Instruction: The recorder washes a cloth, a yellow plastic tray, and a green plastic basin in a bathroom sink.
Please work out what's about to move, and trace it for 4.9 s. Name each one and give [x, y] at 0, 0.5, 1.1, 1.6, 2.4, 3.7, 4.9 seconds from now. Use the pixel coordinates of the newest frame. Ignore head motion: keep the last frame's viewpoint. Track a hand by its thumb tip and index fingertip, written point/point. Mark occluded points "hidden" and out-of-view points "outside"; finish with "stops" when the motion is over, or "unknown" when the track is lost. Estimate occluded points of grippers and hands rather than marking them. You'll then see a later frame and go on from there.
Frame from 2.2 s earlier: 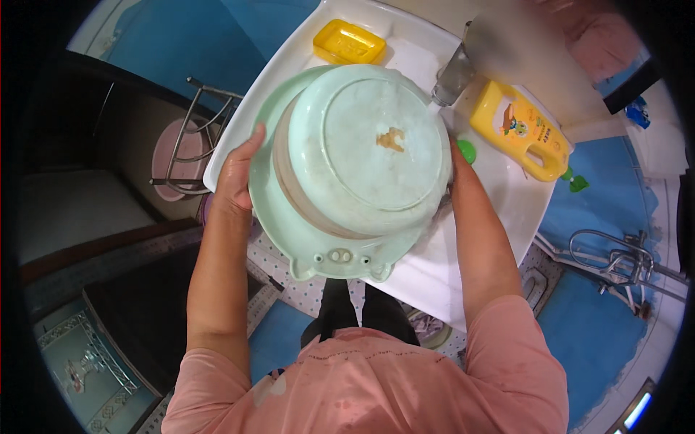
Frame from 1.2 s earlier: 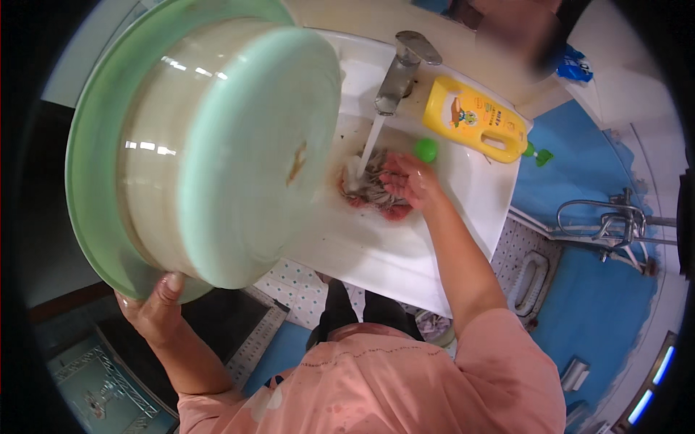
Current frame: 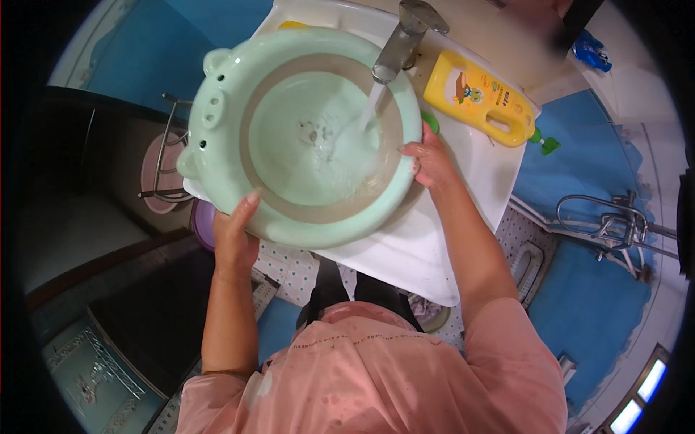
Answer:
green collapsible pig basin: [306, 139] [339, 170] [340, 167] [264, 167] [282, 182] [276, 202] [291, 200]
left hand: [253, 196]/[247, 176] [259, 208]/[264, 193] [277, 220]/[281, 197] [201, 258]/[202, 231] [213, 238]/[219, 213] [296, 286]/[312, 268] [333, 207]/[320, 142]
right hand: [401, 148]/[402, 116] [443, 140]/[437, 126] [458, 29]/[459, 22] [456, 45]/[458, 43] [407, 175]/[401, 159] [395, 126]/[349, 132] [377, 181]/[353, 171]

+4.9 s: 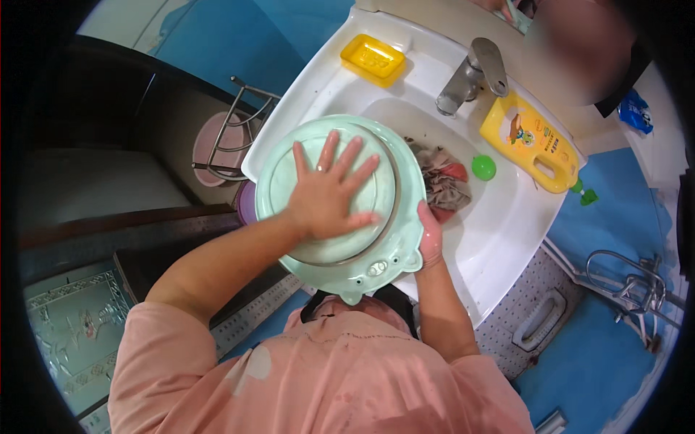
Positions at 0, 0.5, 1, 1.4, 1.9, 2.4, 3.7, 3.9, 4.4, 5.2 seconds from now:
green collapsible pig basin: [339, 204] [341, 202] [332, 227] [336, 233] [326, 232] [325, 223] [252, 253] [260, 248] [255, 224] [264, 204]
left hand: [377, 218]/[374, 157] [376, 212]/[379, 161] [329, 188]/[328, 144] [327, 195]/[323, 156] [381, 271]/[384, 222] [235, 227]/[217, 193] [268, 261]/[268, 259] [297, 279]/[293, 280] [327, 288]/[321, 284] [324, 275]/[322, 275]
right hand: [420, 202]/[400, 188] [414, 211]/[405, 187] [404, 227]/[394, 201] [406, 227]/[394, 202] [402, 231]/[388, 207] [431, 230]/[412, 202] [283, 297]/[275, 258] [279, 278]/[273, 252] [269, 248]/[260, 232] [292, 247]/[291, 237]

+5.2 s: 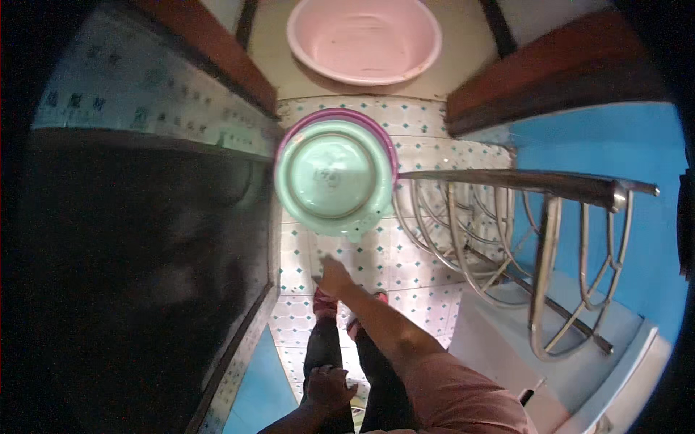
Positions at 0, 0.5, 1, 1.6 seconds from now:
metal corner rack: [516, 244] [516, 244] [532, 230] [531, 232]
left hand: [356, 389]/[346, 377] [340, 386]/[334, 377] [528, 174]/[508, 128] [360, 260]/[364, 263]
right hand: [313, 278]/[321, 258] [458, 347]/[456, 329] [537, 317]/[534, 313] [570, 340]/[574, 315]

